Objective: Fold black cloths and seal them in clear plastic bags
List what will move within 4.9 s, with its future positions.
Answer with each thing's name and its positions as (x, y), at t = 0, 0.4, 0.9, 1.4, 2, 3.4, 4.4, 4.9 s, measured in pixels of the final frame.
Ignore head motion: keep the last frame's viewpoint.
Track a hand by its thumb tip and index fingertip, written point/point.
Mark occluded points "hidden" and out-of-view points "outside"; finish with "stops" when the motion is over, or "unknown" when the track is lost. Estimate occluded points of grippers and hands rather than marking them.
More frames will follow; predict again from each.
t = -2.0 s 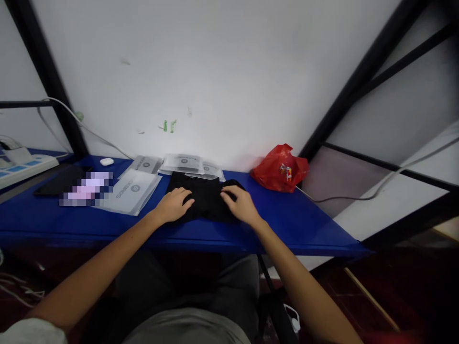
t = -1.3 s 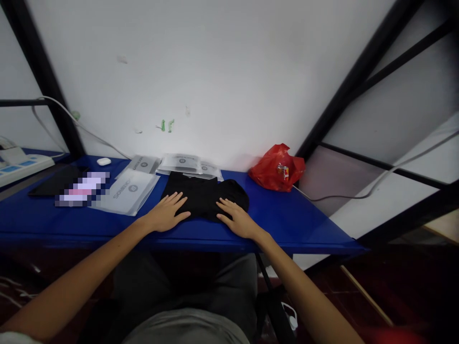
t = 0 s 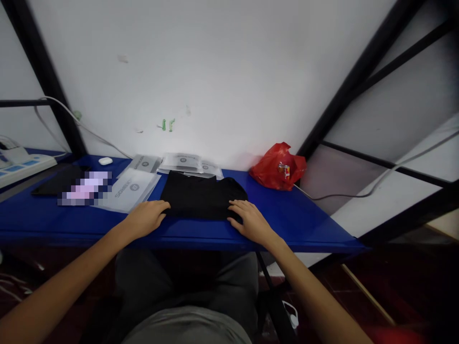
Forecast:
black cloth: (204, 196) (203, 196) (203, 200) (200, 199) (201, 199) (199, 195) (195, 201) (191, 199)
left hand: (162, 213)/(169, 212) (164, 209)/(170, 210) (167, 210)/(164, 216) (167, 199)/(161, 203) (167, 215)/(172, 209) (168, 185)/(170, 183) (162, 199)/(162, 197) (159, 175)/(156, 172)
right hand: (230, 218)/(225, 210) (232, 216)/(225, 214) (237, 212)/(239, 217) (228, 202)/(233, 210) (232, 217)/(230, 210) (229, 187)/(225, 181) (227, 196)/(223, 191) (224, 203)/(222, 196)

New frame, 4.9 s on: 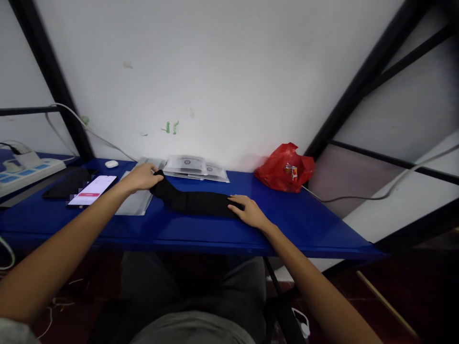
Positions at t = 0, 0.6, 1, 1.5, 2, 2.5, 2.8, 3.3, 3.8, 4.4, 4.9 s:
black cloth: (195, 202) (214, 203) (198, 200) (204, 202) (195, 199) (195, 196) (197, 200) (191, 199) (182, 200) (198, 201) (238, 213)
clear plastic bag with logo: (136, 199) (136, 199) (136, 199) (136, 199) (136, 199) (136, 199) (136, 199) (136, 199) (108, 190) (132, 193) (193, 187)
left hand: (163, 178)/(160, 175) (201, 203)/(203, 195) (187, 196)/(184, 191) (197, 198)/(190, 199) (172, 190)/(170, 189) (201, 205)/(198, 196) (194, 198)/(194, 191) (183, 204)/(185, 197) (154, 198)/(153, 195) (156, 207)/(160, 207) (188, 196)/(194, 198)
right hand: (229, 206)/(226, 199) (228, 203)/(225, 195) (201, 209)/(198, 200) (208, 206)/(203, 202) (229, 204)/(225, 199) (229, 206)/(226, 203) (223, 204)/(220, 198) (199, 207)/(195, 196) (186, 201)/(179, 194) (199, 204)/(197, 196) (239, 208)/(231, 203)

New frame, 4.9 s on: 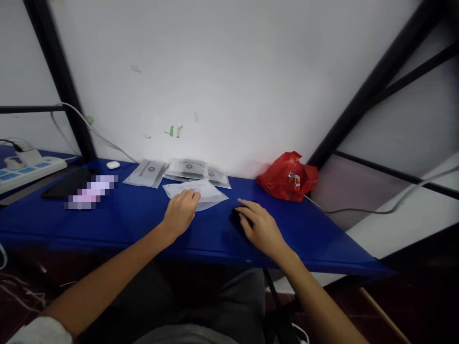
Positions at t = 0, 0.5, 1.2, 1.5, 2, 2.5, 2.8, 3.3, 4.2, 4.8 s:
black cloth: (240, 221) (256, 221) (247, 220) (244, 219) (242, 215) (241, 211) (239, 209) (238, 212) (210, 216) (204, 219)
left hand: (190, 201)/(195, 203) (190, 202)/(194, 206) (183, 202)/(188, 201) (182, 202)/(187, 201) (182, 203)/(187, 201) (182, 203)/(187, 202) (184, 204)/(186, 206) (176, 200)/(184, 200) (189, 205)/(190, 208) (199, 206)/(202, 210)
right hand: (242, 216)/(233, 210) (213, 215)/(206, 209) (245, 213)/(245, 214) (240, 238)/(243, 215) (248, 227)/(241, 209) (243, 221)/(241, 207) (250, 216)/(239, 204) (249, 223)/(233, 204) (219, 224)/(207, 206) (217, 229)/(199, 207)

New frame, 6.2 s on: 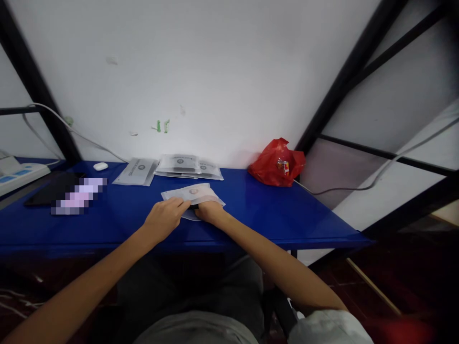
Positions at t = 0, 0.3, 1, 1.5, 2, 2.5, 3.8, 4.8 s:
clear plastic bag with logo: (193, 198) (192, 196) (191, 198) (193, 199) (192, 199) (190, 199) (179, 201) (181, 204)
left hand: (179, 207)/(187, 205) (175, 206)/(185, 204) (173, 206)/(182, 202) (173, 209)/(186, 206) (172, 213)/(183, 209) (172, 220)/(180, 214) (167, 201)/(170, 202) (178, 205)/(181, 212)
right hand: (193, 206)/(188, 196) (194, 204)/(187, 195) (200, 220)/(197, 222) (188, 227)/(191, 216) (190, 226)/(189, 221) (198, 224)/(197, 215) (190, 206)/(187, 209) (189, 208)/(184, 211)

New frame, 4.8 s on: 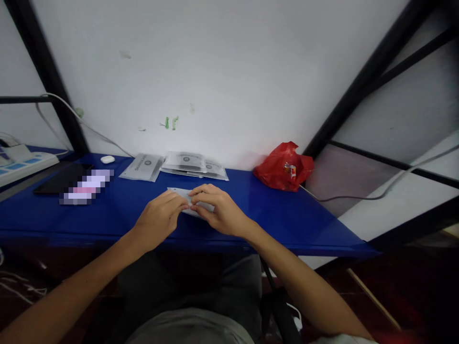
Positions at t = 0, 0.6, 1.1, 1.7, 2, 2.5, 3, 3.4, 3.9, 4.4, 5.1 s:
clear plastic bag with logo: (188, 202) (192, 196) (194, 199) (197, 194) (196, 194) (196, 194) (197, 193) (212, 176) (221, 166) stops
left hand: (185, 202)/(188, 210) (168, 193)/(171, 189) (176, 202)/(186, 204) (177, 199)/(179, 190) (164, 204)/(163, 197) (164, 207)/(163, 197) (172, 194)/(170, 199) (190, 172)/(189, 176) (205, 161)/(205, 161) (218, 168)/(215, 161) (197, 184)/(193, 176)
right hand: (195, 206)/(190, 209) (216, 201)/(210, 202) (209, 207)/(205, 207) (223, 203)/(221, 198) (230, 210)/(228, 202) (229, 211)/(228, 202) (223, 198)/(222, 204) (239, 183)/(237, 189) (241, 173)/(238, 175) (226, 171)/(228, 166) (213, 185)/(214, 178)

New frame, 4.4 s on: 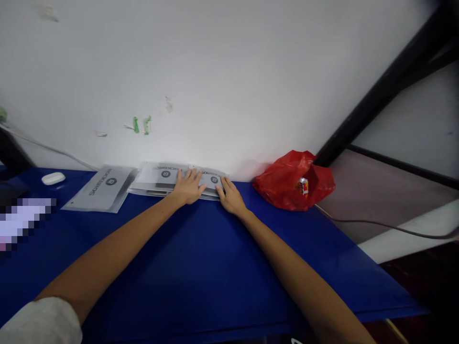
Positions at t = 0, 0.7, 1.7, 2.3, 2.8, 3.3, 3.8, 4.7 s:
clear plastic bag with logo: (103, 188) (103, 188) (103, 188) (102, 187) (99, 189) (88, 205) (100, 207) (128, 311)
left hand: (206, 185)/(202, 173) (174, 214)/(172, 198) (134, 219)/(139, 207) (120, 203)/(119, 201) (115, 209)/(122, 203) (115, 206)/(115, 203) (115, 205)/(110, 197) outside/(160, 294)
right hand: (216, 187)/(219, 178) (197, 214)/(200, 200) (192, 229)/(194, 216) (194, 227)/(194, 215) (193, 227)/(194, 215) (193, 227)/(193, 215) (194, 227)/(194, 215) (190, 228)/(187, 223)

